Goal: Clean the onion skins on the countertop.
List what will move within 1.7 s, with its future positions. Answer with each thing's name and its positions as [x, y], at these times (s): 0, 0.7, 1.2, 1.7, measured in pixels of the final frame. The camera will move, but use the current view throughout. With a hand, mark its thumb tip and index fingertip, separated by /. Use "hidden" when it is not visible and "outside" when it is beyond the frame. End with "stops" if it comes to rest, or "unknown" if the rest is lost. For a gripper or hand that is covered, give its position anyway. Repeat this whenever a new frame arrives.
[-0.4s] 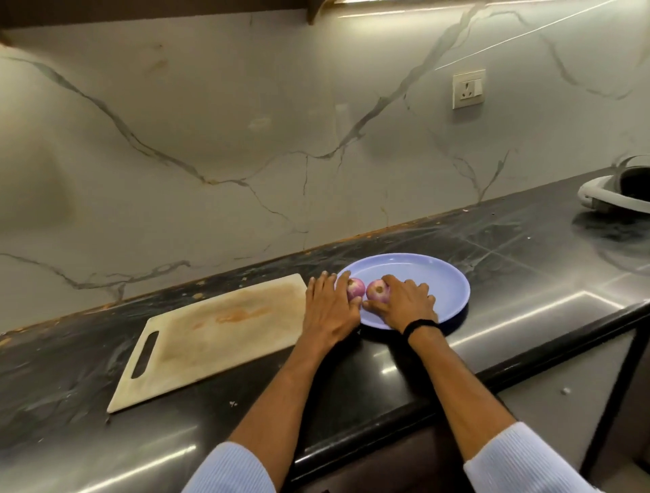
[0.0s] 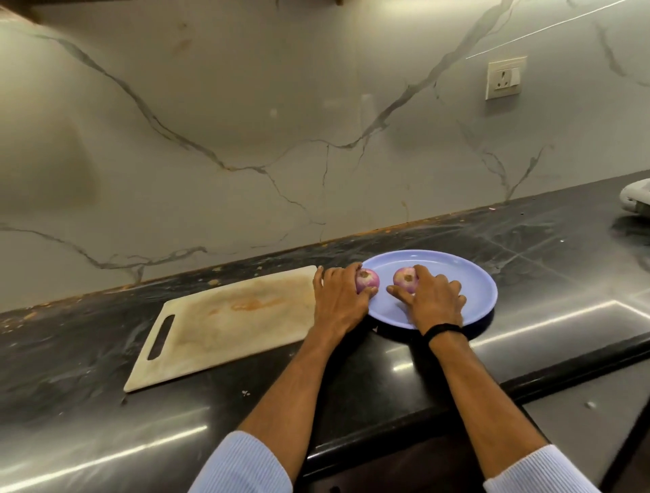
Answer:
peeled red onion: [367, 281] [180, 315] [210, 308] [213, 310]
peeled red onion: [406, 281] [302, 294] [261, 290] [259, 293]
left hand: [374, 286]/[359, 262] [191, 322]/[163, 308] [217, 306]/[202, 296] [218, 315]/[202, 297]
right hand: [392, 284]/[419, 272] [281, 304]/[310, 284] [243, 301]/[269, 283] [249, 299]/[271, 282]

